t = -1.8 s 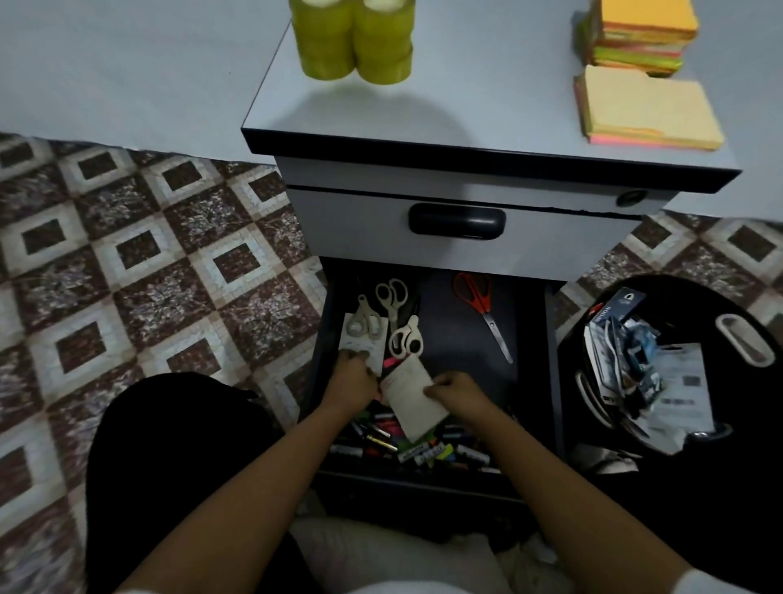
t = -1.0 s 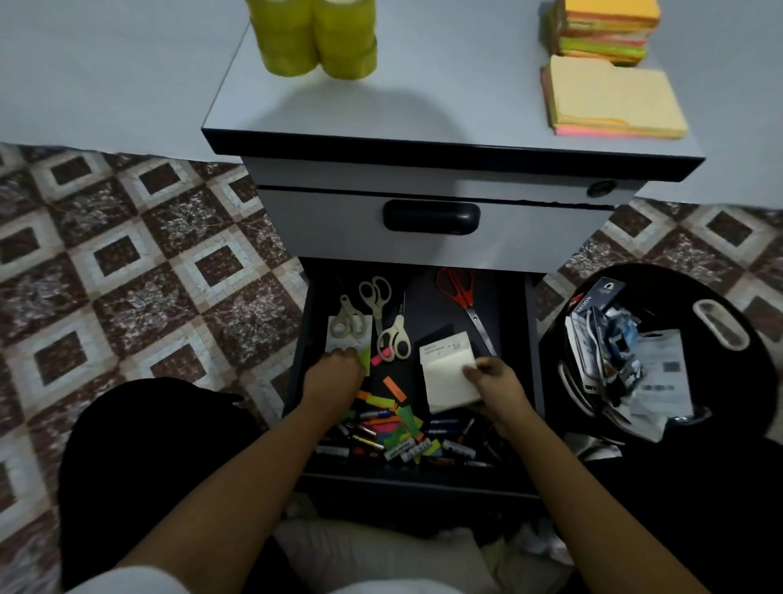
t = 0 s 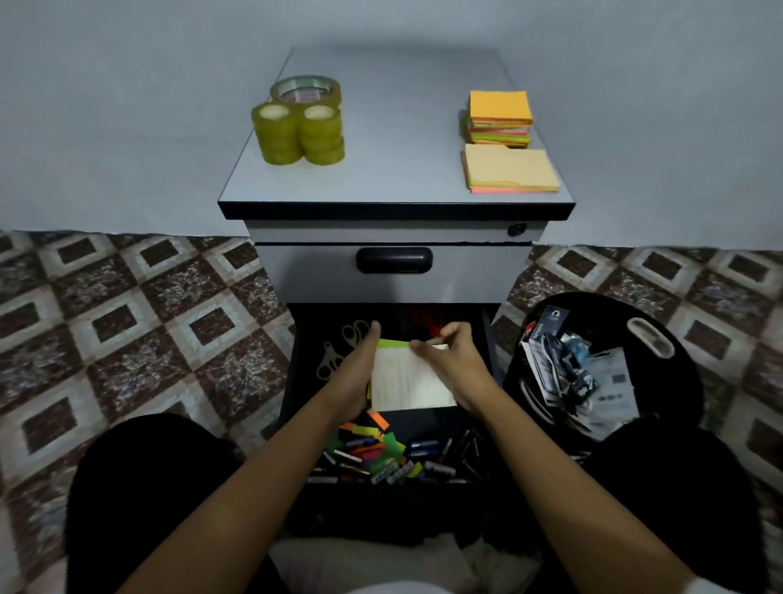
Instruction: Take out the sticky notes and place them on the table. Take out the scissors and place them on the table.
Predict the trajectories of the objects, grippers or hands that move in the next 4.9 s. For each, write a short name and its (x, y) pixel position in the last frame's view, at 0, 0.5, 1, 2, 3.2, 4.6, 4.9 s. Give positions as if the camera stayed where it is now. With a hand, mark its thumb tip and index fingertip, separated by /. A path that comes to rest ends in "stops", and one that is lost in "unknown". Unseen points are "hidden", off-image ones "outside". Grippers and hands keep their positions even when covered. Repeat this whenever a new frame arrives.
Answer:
white notepad: (410, 378) (414, 334) (500, 174) (505, 166) (505, 154) stops
green sticky note pad: (389, 344) hidden hidden hidden (465, 164) stops
cream-handled scissors: (329, 360) (329, 360) (329, 360) (329, 360) (333, 358) (363, 384) (369, 300)
cream-handled scissors: (376, 371) (376, 371) (376, 371) (376, 371) (376, 371) (417, 367) (423, 289)
left hand: (383, 327)/(408, 353) (392, 323)/(401, 311) (457, 177)/(449, 137) (467, 170)/(466, 167) (348, 366)/(349, 359) (352, 397)/(352, 389) (358, 321)/(362, 310)
right hand: (412, 340)/(439, 335) (447, 342)/(446, 315) (545, 179)/(540, 148) (544, 171)/(548, 169) (393, 398)/(396, 386) (413, 379)/(407, 371) (418, 305)/(411, 294)

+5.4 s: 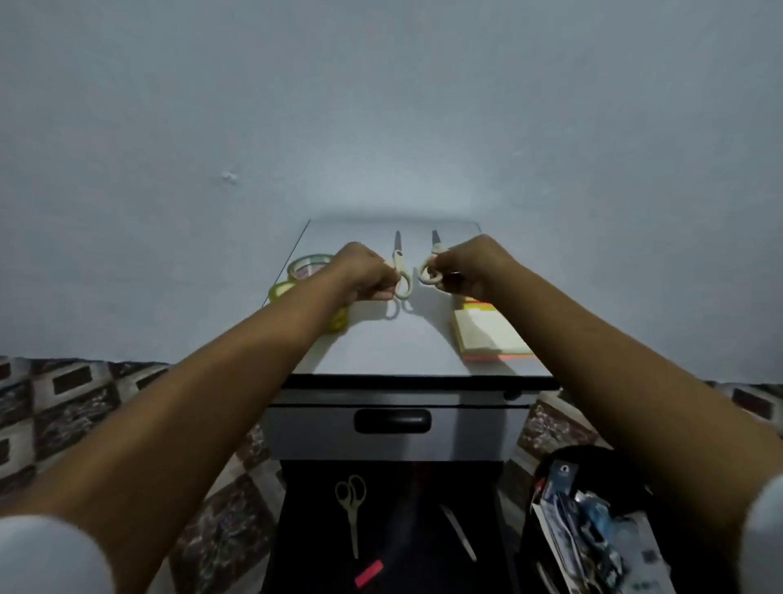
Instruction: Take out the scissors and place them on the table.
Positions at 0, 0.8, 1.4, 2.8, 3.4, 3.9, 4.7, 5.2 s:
cream-handled scissors: (400, 269) (384, 282) stops
cream-handled scissors: (433, 262) (417, 281) (419, 288) stops
slim cream-handled scissors: (351, 505) (351, 505) (351, 505) (360, 509) (366, 527) (386, 418) (398, 268) (402, 271)
red-handled scissors: (444, 511) (444, 511) (444, 511) (439, 495) (413, 523) (421, 392) (421, 262) (422, 261)
left hand: (397, 283)/(396, 278) (380, 255)/(376, 256) (398, 419)/(399, 417) (350, 549)/(343, 553) (367, 577)/(362, 569) (386, 475)/(384, 466) (396, 283)/(397, 277) (392, 280)/(397, 274)
right hand: (431, 272)/(435, 270) (418, 262)/(424, 267) (435, 421)/(430, 408) (461, 545)/(462, 526) (434, 593)/(441, 591) (429, 461)/(438, 464) (411, 285)/(414, 277) (419, 278)/(424, 278)

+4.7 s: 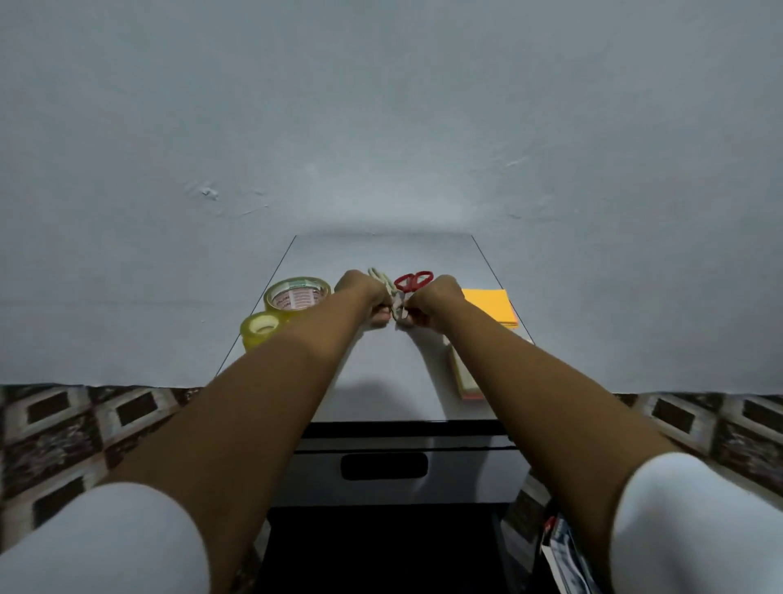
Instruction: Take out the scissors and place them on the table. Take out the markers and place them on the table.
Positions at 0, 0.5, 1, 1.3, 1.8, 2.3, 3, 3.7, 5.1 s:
blue and gold batteries: hidden hidden hidden hidden hidden hidden outside outside (388, 410)
pair of blue batteries: outside outside outside outside outside outside outside outside (434, 382)
left hand: (386, 308)/(386, 303) (382, 306)/(386, 299) (373, 499)/(379, 483) outside outside outside outside outside (400, 409)/(392, 409)
right hand: (403, 311)/(405, 302) (411, 303)/(417, 303) (411, 506)/(405, 496) outside outside outside outside outside (422, 378)/(429, 355)

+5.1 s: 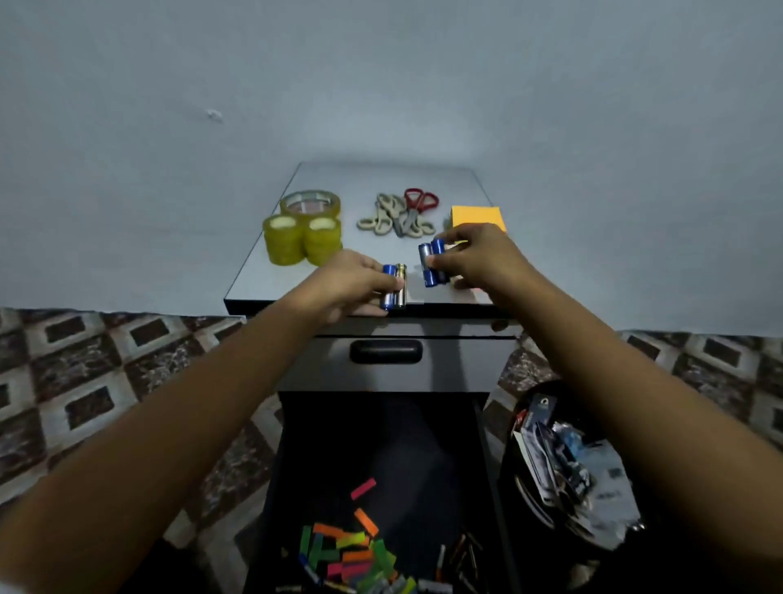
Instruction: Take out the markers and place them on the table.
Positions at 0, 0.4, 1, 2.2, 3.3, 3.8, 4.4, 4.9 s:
blue and gold batteries: (394, 287) (397, 268) (408, 263) (416, 257) hidden hidden hidden hidden
pair of white batteries: hidden hidden hidden hidden hidden hidden (401, 552) (388, 567)
left hand: (404, 287)/(398, 286) (411, 262)/(396, 255) (406, 267)/(406, 248) (416, 265)/(412, 244) (348, 526)/(352, 527) (325, 546)/(332, 549) (334, 546)/(332, 540) (344, 544)/(345, 535)
right hand: (423, 260)/(429, 245) (421, 260)/(431, 251) (432, 256)/(432, 252) (438, 253)/(439, 245) (425, 515)/(416, 512) (423, 582)/(433, 572) (397, 556)/(391, 548) (393, 581)/(386, 573)

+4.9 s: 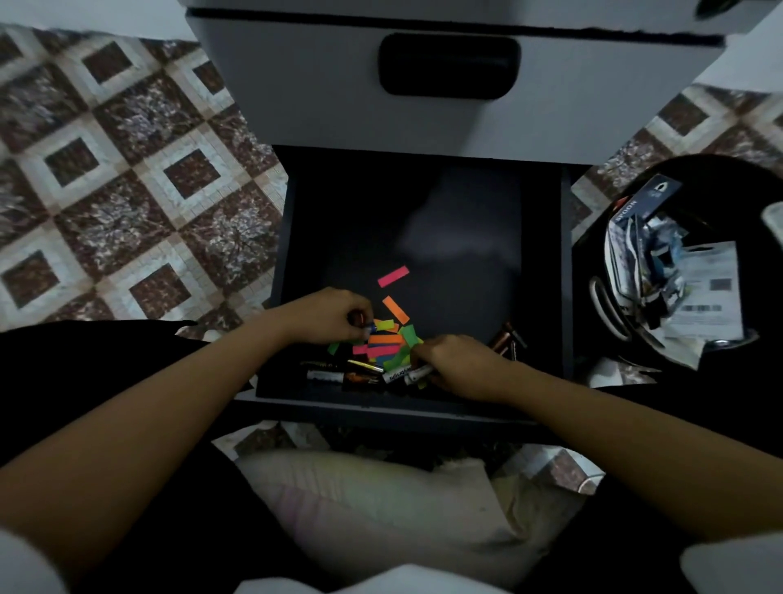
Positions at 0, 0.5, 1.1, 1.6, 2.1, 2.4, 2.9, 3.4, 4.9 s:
blue and white batteries: (366, 326) (410, 363) (416, 344) (411, 279) outside outside outside outside outside
pair of white batteries: (418, 355) (452, 315) (447, 295) (458, 243) outside outside outside outside outside
left hand: (371, 332)/(372, 323) (415, 366)/(406, 362) (420, 350)/(407, 349) (418, 272)/(423, 272) outside outside outside outside (391, 304)/(397, 285)
right hand: (423, 368)/(416, 360) (457, 321)/(450, 315) (449, 300)/(444, 295) (462, 248)/(458, 236) outside outside outside outside (447, 330)/(440, 320)

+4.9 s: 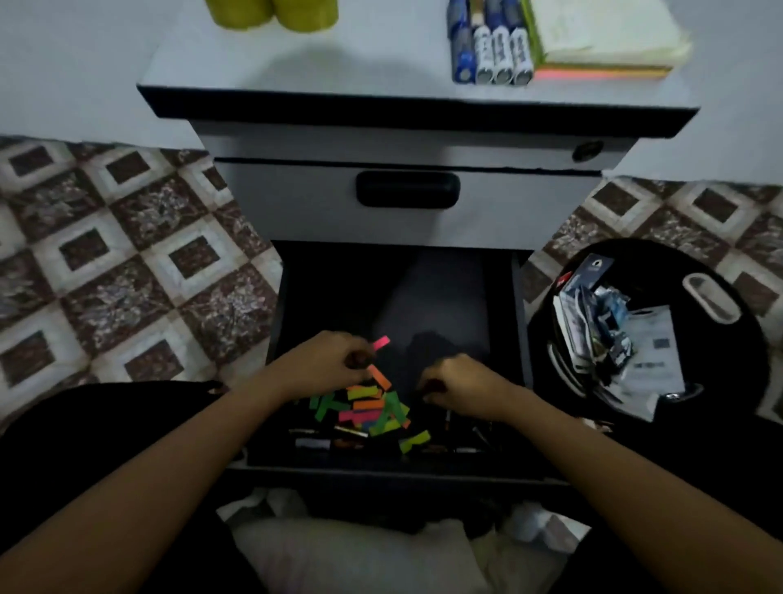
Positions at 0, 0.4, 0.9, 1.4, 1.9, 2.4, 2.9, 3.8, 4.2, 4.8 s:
gold and orange batteries: (351, 431) (360, 431) (360, 434) (368, 388) (359, 422) (357, 439) (372, 394) (369, 331) (408, 125) (395, 28)
black batteries: hidden hidden hidden hidden (424, 433) (452, 413) (459, 425) (444, 325) (472, 112) (439, 53)
left hand: (372, 372)/(377, 355) (360, 430)/(351, 427) (361, 428)/(359, 424) (365, 390)/(367, 386) (358, 422)/(361, 418) (360, 443)/(353, 440) (371, 404)/(375, 406) (376, 329)/(380, 330) (412, 128)/(412, 128) (401, 43)/(376, 39)
right hand: (422, 394)/(417, 385) (437, 388)/(428, 383) (450, 401)/(435, 396) (433, 433)/(434, 429) (418, 432)/(425, 436) (459, 428)/(453, 425) (462, 433)/(472, 438) (439, 329)/(444, 334) (458, 107)/(462, 113) (426, 36)/(451, 22)

